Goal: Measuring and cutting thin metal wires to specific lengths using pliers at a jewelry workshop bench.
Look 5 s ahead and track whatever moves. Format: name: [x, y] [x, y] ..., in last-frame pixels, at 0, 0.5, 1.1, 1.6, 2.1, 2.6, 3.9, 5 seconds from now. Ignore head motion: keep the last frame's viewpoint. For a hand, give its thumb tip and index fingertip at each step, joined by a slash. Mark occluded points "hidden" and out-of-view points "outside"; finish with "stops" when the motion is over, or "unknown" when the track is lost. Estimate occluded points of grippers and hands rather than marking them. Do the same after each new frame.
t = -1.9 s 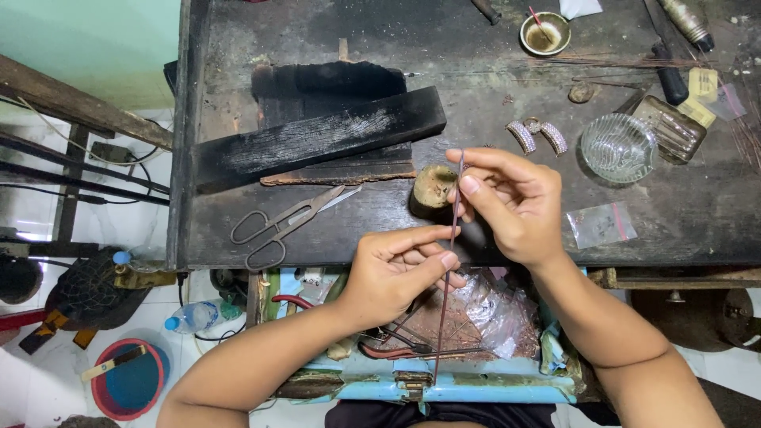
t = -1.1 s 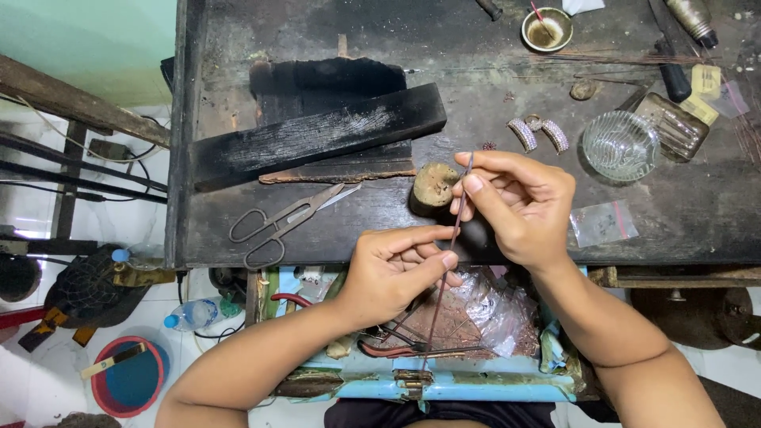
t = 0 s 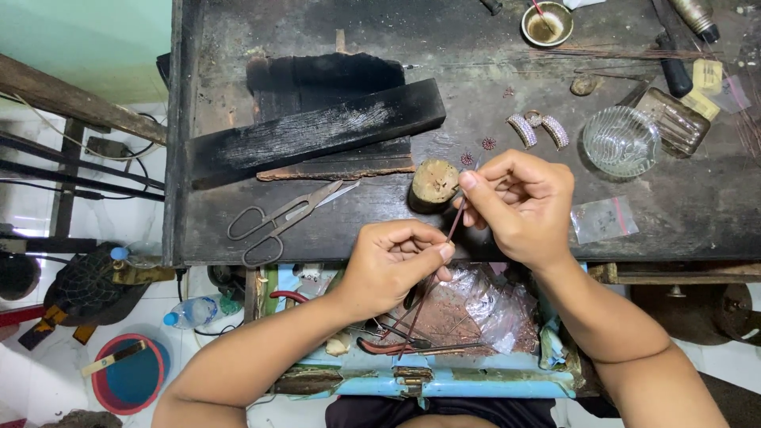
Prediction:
long thin copper wire rod: [436, 264] [444, 260] [440, 257] [440, 260] [445, 259] [471, 183] [469, 179] [515, 174]
left hand: [447, 251]/[450, 243] [448, 249]/[452, 242] [443, 254]/[449, 247] [445, 252]/[449, 244] [451, 256]/[454, 250] [416, 220]/[426, 215] [385, 199]/[391, 199] [358, 189]/[358, 188]
right hand: [467, 174]/[471, 189] [461, 169]/[461, 186] [474, 158]/[456, 150] [473, 164]/[462, 168] [469, 168]/[471, 178] [572, 119]/[561, 115] [475, 181]/[516, 159] [497, 175]/[551, 167]

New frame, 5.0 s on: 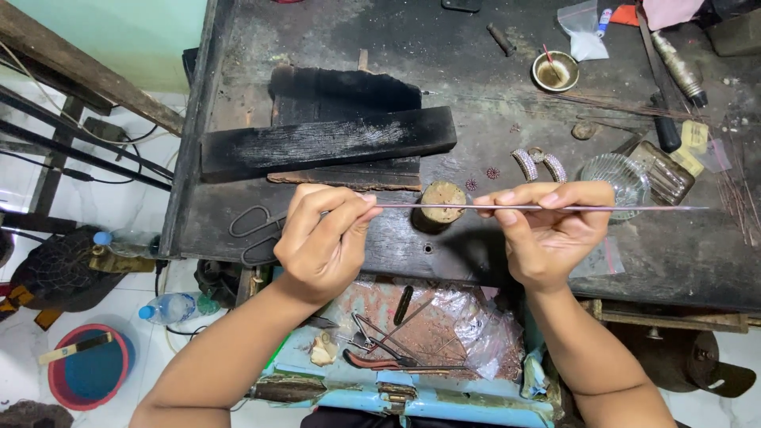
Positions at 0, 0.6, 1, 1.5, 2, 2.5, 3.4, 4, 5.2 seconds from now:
long thin copper wire rod: [523, 207] [509, 221] [479, 227] [474, 239] [484, 247] [495, 255] [474, 187] [466, 195] [464, 208]
left hand: [373, 203]/[373, 202] [389, 216]/[389, 210] [381, 228]/[394, 227] [383, 252]/[407, 233] [407, 253]/[419, 245] [408, 252]/[420, 253] [436, 273]/[440, 252] [445, 279]/[445, 257] [450, 287]/[450, 265]
right hand: [504, 206]/[555, 205] [491, 221]/[540, 218] [471, 231]/[486, 223] [455, 239]/[460, 233] [452, 247]/[456, 243] [454, 255]/[456, 253] [462, 222]/[462, 181] [461, 222]/[460, 186] [472, 204]/[471, 157]

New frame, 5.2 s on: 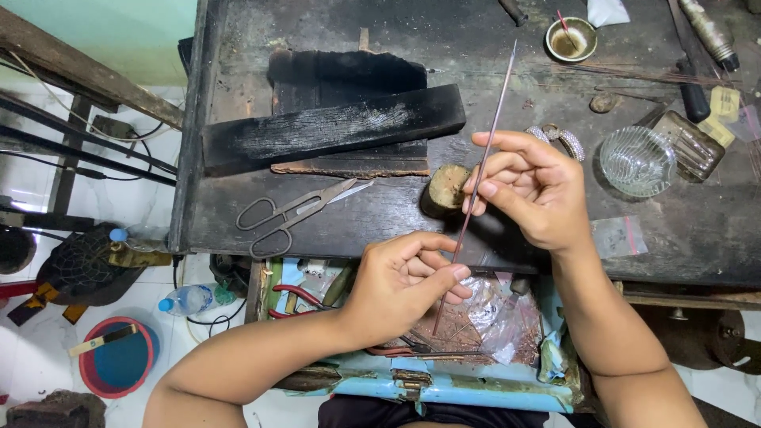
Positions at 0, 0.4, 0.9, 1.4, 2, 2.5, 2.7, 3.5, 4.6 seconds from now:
long thin copper wire rod: [474, 190] [480, 186] [479, 188] [479, 188] [477, 188] [479, 187] [479, 185] [516, 155] [572, 226]
left hand: [462, 273]/[462, 250] [448, 271]/[465, 250] [456, 282]/[469, 255] [459, 281]/[468, 256] [459, 282]/[469, 256] [454, 276]/[472, 264] [455, 276]/[472, 267] [458, 282]/[466, 278] [420, 233]/[418, 228]
right hand: [483, 186]/[480, 136] [489, 176]/[487, 125] [487, 175]/[486, 124] [485, 178]/[485, 125] [484, 179]/[482, 126] [484, 177]/[484, 122] [485, 177]/[484, 122] [522, 143]/[536, 92] [473, 241]/[491, 230]

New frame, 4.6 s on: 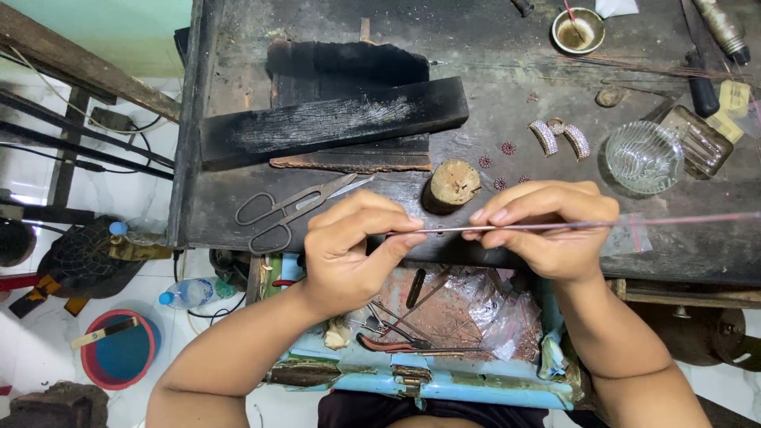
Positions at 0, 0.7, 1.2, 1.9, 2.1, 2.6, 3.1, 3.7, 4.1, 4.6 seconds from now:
long thin copper wire rod: [577, 225] [574, 225] [588, 247] [587, 257] [590, 258] [591, 263] [593, 263] [592, 262] [584, 269] [590, 276]
left hand: [421, 231]/[419, 225] [409, 227]/[404, 217] [425, 233]/[420, 226] [432, 242]/[429, 237] [435, 247]/[433, 242] [433, 252]/[436, 252] [433, 249]/[436, 249] [428, 243]/[428, 240] [423, 241]/[422, 240] [435, 252]/[435, 254]
right hand: [475, 239]/[494, 228] [499, 229]/[514, 219] [458, 243]/[476, 240] [461, 254]/[473, 249] [460, 257]/[471, 252] [460, 261]/[468, 257] [459, 261]/[467, 256] [459, 255]/[474, 250] [459, 257]/[473, 252] [453, 264]/[461, 264]

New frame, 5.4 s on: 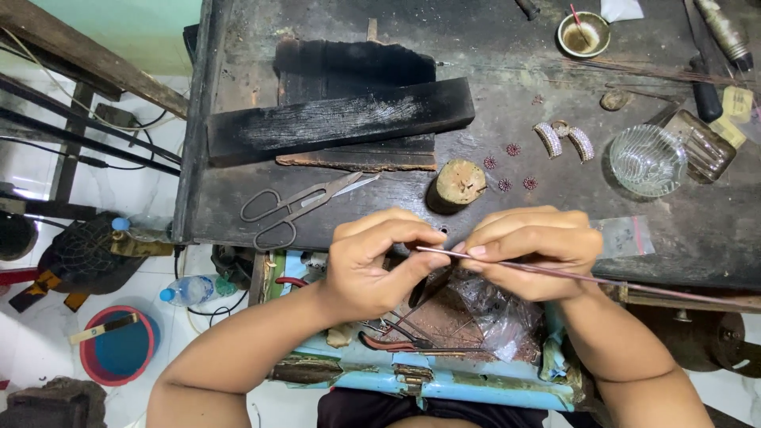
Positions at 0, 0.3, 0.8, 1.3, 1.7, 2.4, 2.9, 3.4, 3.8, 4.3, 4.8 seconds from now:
long thin copper wire rod: [594, 279] [595, 267] [602, 167] [531, 133] [530, 133] [494, 136] [495, 137] [498, 142] [499, 153] [547, 154] [520, 170]
red-handled pliers: [297, 283] [297, 283] [297, 283] [297, 283] [297, 283] [297, 283] [297, 283] [297, 283] [297, 283] [297, 283] [308, 298]
left hand: [441, 248]/[439, 241] [435, 246]/[435, 244] [445, 271]/[453, 278] [456, 278]/[465, 285] [458, 281]/[461, 284] [464, 285]/[470, 297] [471, 291]/[474, 306] [474, 303]/[476, 319] [476, 314]/[477, 325] [459, 279]/[460, 279] [404, 268]/[390, 265]
right hand: [464, 261]/[473, 261] [474, 259]/[483, 255] [475, 244]/[471, 248] [471, 246]/[461, 253] [462, 253]/[459, 255] [476, 218]/[466, 243] [485, 203]/[472, 226] [491, 195]/[477, 218] [497, 192]/[480, 207] [545, 160]/[528, 142] [516, 174]/[502, 153]

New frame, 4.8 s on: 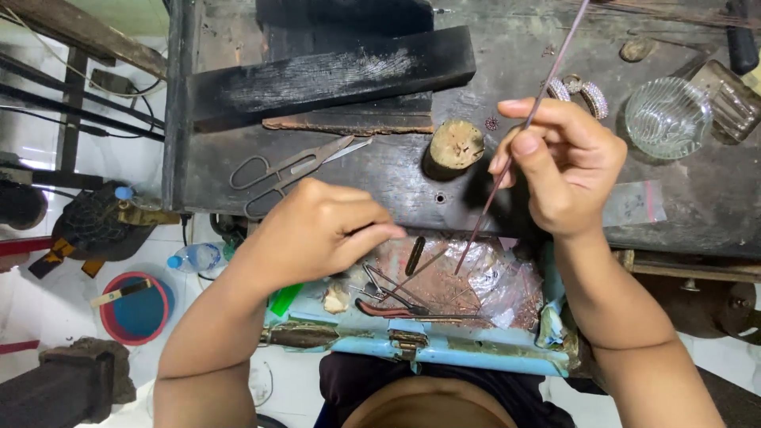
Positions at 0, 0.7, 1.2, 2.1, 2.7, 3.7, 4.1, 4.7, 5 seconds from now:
long thin copper wire rod: [524, 128] [502, 134] [445, 236] [449, 245] [449, 249] [444, 244] [438, 248] [437, 255] [438, 255]
red-handled pliers: [304, 266] [312, 273] [344, 182] [419, 157] [427, 165] [410, 142] [404, 157] [412, 165] [413, 166]
left hand: [397, 235]/[384, 232] [309, 281]/[310, 256] [369, 194]/[373, 169] [453, 199]/[456, 182] [459, 207]/[460, 190] [438, 166]/[443, 139] [399, 173]/[415, 127] [406, 182]/[422, 159] [408, 181]/[423, 162]
right hand: [519, 133]/[506, 109] [487, 162]/[478, 139] [444, 228]/[432, 209] [452, 239]/[434, 239] [443, 235]/[438, 250] [445, 229]/[431, 234] [442, 232]/[430, 224] [441, 235]/[432, 231] [440, 235]/[432, 233]

